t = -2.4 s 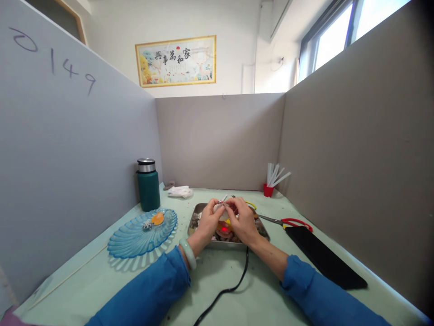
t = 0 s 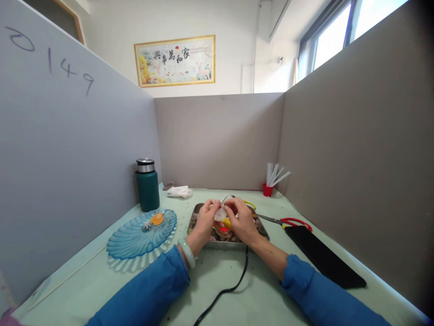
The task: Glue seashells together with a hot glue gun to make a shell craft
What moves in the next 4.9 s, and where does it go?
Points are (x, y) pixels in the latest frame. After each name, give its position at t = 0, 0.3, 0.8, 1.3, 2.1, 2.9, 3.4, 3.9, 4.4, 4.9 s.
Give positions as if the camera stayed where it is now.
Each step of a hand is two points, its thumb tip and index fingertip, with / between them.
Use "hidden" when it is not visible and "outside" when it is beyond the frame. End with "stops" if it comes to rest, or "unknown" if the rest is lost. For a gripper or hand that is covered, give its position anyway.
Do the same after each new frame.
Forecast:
left hand: (221, 200)/(221, 206) (221, 200)/(220, 206) (222, 202)/(224, 206) (224, 206)/(227, 199) (222, 204)/(221, 205) (221, 207)/(222, 211) (220, 208)/(220, 214) (220, 208)/(223, 207) (221, 207)/(223, 209) (221, 208)/(222, 214)

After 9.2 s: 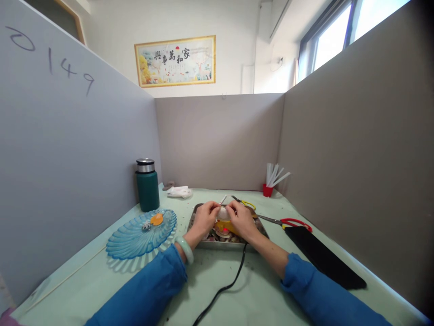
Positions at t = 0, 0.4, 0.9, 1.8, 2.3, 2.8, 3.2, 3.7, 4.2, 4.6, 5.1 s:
left hand: (218, 208)/(221, 209) (218, 208)/(221, 208) (221, 208)/(223, 208) (222, 207)/(223, 204) (225, 202)/(227, 204) (221, 203)/(225, 203) (223, 202)/(224, 203) (224, 202)/(225, 206) (223, 202)/(224, 207) (223, 203)/(224, 208) (223, 206)/(222, 206)
right hand: (229, 207)/(228, 212) (229, 207)/(226, 211) (227, 210)/(224, 209) (227, 208)/(226, 210) (228, 206)/(226, 205) (230, 205)/(226, 199) (230, 203)/(227, 204) (229, 203)/(228, 205) (228, 205)/(227, 208) (227, 206)/(227, 209) (227, 206)/(226, 205)

